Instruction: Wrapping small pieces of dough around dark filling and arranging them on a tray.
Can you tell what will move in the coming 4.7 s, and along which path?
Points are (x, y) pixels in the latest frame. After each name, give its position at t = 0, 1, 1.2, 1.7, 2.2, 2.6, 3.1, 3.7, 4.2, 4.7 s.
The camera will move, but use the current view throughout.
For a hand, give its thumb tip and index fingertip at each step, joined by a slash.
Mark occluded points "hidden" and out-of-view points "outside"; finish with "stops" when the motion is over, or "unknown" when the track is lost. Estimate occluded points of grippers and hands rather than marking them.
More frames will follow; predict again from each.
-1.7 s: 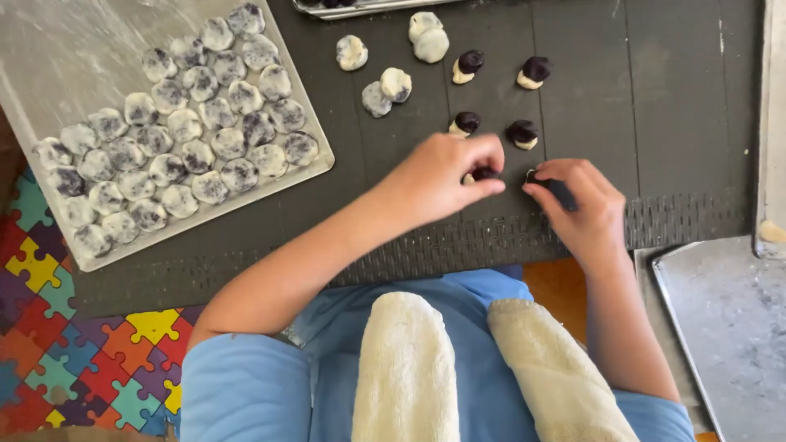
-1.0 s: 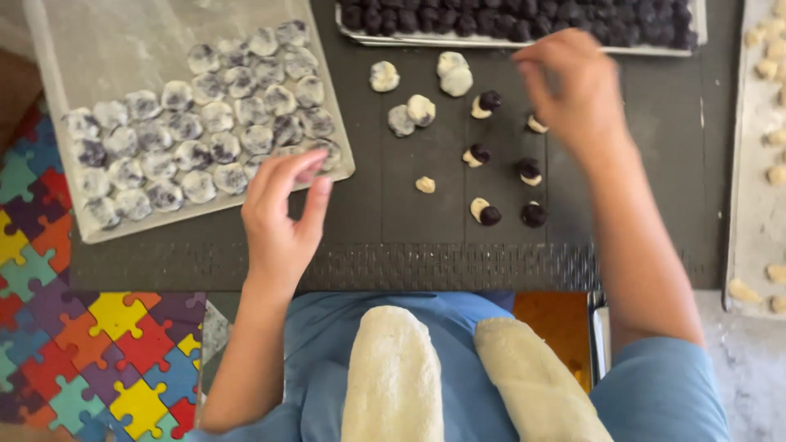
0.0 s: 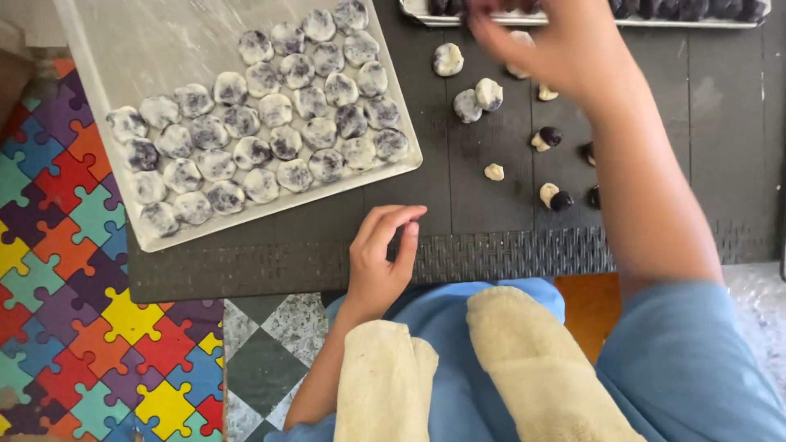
small white dough piece: (494, 172) (503, 181) (506, 189) (484, 163) (482, 186) (475, 183) (477, 179) (481, 174) stops
dark filling ball: (441, 54) (500, 193) (502, 198) (479, 171) (484, 192) (483, 186) (480, 179) (484, 172) hidden hidden
left hand: (414, 222)/(426, 208) (500, 203)/(497, 177) (494, 206)/(509, 188) (478, 175)/(479, 146) (481, 197)/(479, 175) (473, 183)/(471, 172) (481, 193)/(476, 166) (485, 183)/(479, 160) (483, 176)/(489, 167) (477, 180)/(478, 138)

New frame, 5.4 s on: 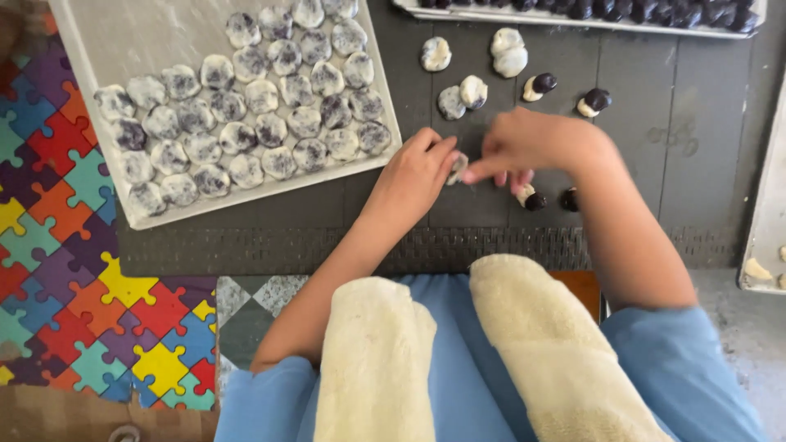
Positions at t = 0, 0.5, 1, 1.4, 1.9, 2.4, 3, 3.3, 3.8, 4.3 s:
small white dough piece: (457, 168) (470, 113) (417, 105) stops
dough piece with dark filling: (531, 198) (540, 196) (533, 215) (512, 201) (492, 183) (475, 200) stops
left hand: (457, 157)/(456, 146) (464, 128)/(476, 115) (488, 207)/(494, 190) (503, 208)/(513, 188) (483, 192)/(486, 170) (470, 200)/(471, 185) (477, 203)/(475, 179) (470, 193)/(478, 177) (473, 193)/(479, 178) (474, 199)/(478, 172)
right hand: (469, 183)/(502, 185) (551, 211)/(534, 173) (525, 227)/(530, 210) (512, 209)/(512, 177) (499, 192)/(503, 165) (481, 193)/(484, 187) (484, 209)/(484, 189) (486, 206)/(486, 193) (485, 202)/(480, 181) (486, 192)/(484, 184)

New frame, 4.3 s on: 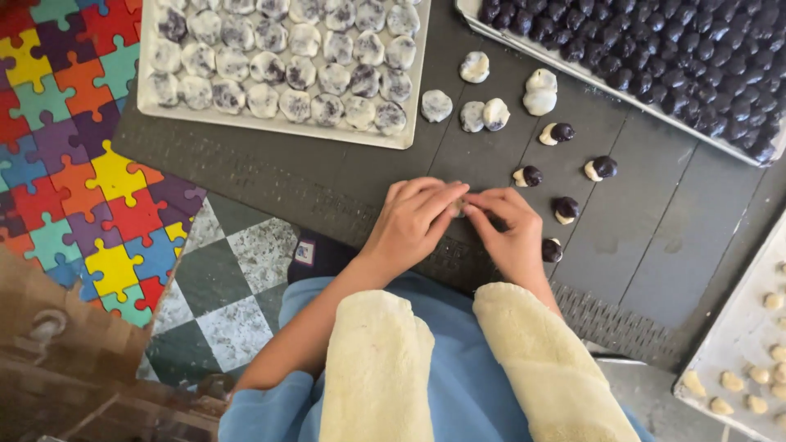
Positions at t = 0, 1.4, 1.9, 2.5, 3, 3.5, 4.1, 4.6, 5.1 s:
dough piece with dark filling: (458, 207) (455, 218) (483, 95) stops
dough piece with dark filling: (527, 177) (512, 188) (510, 196) (486, 201) (467, 206) (462, 197) (465, 192) stops
left hand: (454, 209)/(465, 184) (454, 219)/(466, 200) (477, 190)/(489, 178) (475, 210)/(488, 181) (461, 209)/(467, 189) (458, 192)/(461, 185) (460, 187)/(470, 179) (458, 190)/(471, 180) (462, 192)/(471, 166)
right hand: (467, 207)/(468, 198) (528, 192)/(528, 180) (503, 206)/(513, 180) (488, 212)/(497, 193) (471, 212)/(474, 193) (459, 215)/(467, 197) (466, 209)/(471, 192) (469, 193)/(470, 183) (479, 185)/(488, 180)

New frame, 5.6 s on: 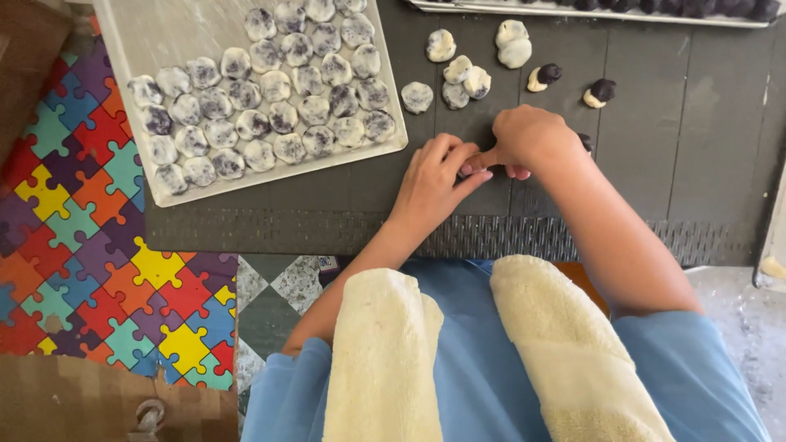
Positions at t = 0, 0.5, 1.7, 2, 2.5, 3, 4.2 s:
dough piece with dark filling: (467, 168) (485, 161) (474, 113) stops
dough piece with dark filling: (585, 144) (582, 150) (501, 167) (499, 178) (492, 173) stops
left hand: (481, 174)/(475, 151) (498, 174)/(494, 157) (499, 176)/(501, 153) (492, 170)/(496, 160) (483, 168)/(484, 158) (485, 178)/(484, 160) (479, 167)/(488, 156)
right hand: (475, 173)/(512, 179) (598, 149)/(603, 145) (512, 173)/(509, 150) (502, 175)/(499, 156) (498, 188)/(495, 167) (497, 186)/(495, 165) (496, 167)/(499, 157)

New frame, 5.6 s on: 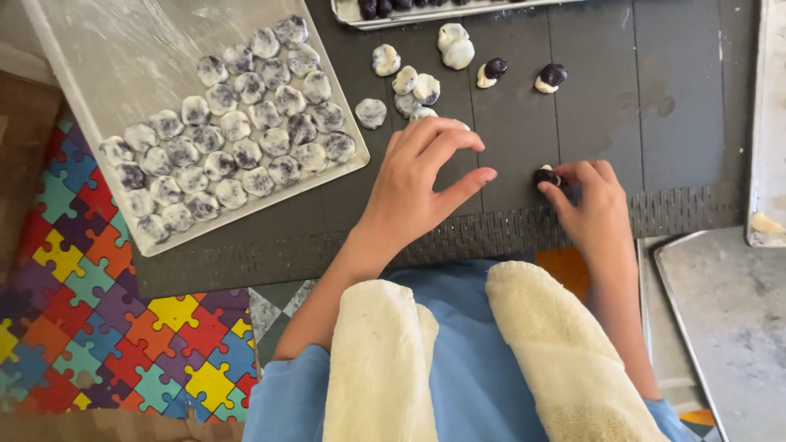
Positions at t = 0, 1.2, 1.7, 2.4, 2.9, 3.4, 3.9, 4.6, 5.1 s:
dough piece with dark filling: (547, 178) (462, 177) (451, 188) (445, 193) (438, 180) (437, 179) (442, 177) stops
left hand: (492, 173)/(478, 153) (455, 184)/(455, 165) (446, 193)/(448, 175) (441, 199)/(438, 176) (438, 185)/(436, 168) (434, 193)/(430, 170) (437, 190)/(439, 178) (429, 185)/(430, 158) (448, 190)/(441, 175)
right hand: (545, 188)/(558, 174) (462, 185)/(466, 165) (456, 198)/(454, 173) (451, 190)/(451, 180) (447, 184)/(446, 174) (446, 188)/(442, 170) (448, 190)/(446, 165) (443, 181)/(443, 168) (440, 194)/(472, 200)

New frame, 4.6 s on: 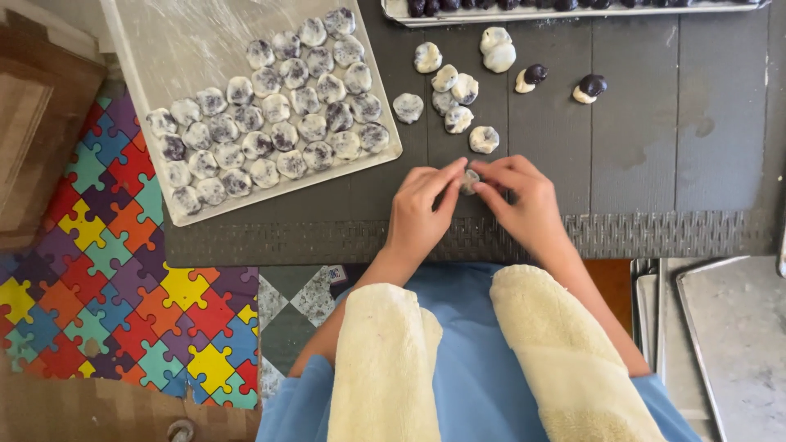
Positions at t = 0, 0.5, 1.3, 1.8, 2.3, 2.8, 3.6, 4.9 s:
dough piece with dark filling: (469, 182) (473, 182) (530, 166) (592, 149) (540, 135) stops
dough piece with dark filling: (531, 79) (531, 79) (531, 79) (531, 79) (530, 79) (499, 142) (457, 252) (471, 196)
left hand: (461, 185)/(466, 158) (477, 192)/(472, 177) (416, 188)/(407, 165) (408, 201)/(409, 179) (409, 190)/(411, 170) (487, 168)/(488, 148) (453, 269)/(450, 244) (466, 190)/(469, 182)
right hand: (475, 182)/(476, 170) (469, 195)/(500, 205) (462, 200)/(444, 184) (573, 169)/(581, 169) (514, 95)/(538, 68) (498, 150)/(499, 136) (467, 251)/(463, 242) (478, 204)/(476, 200)

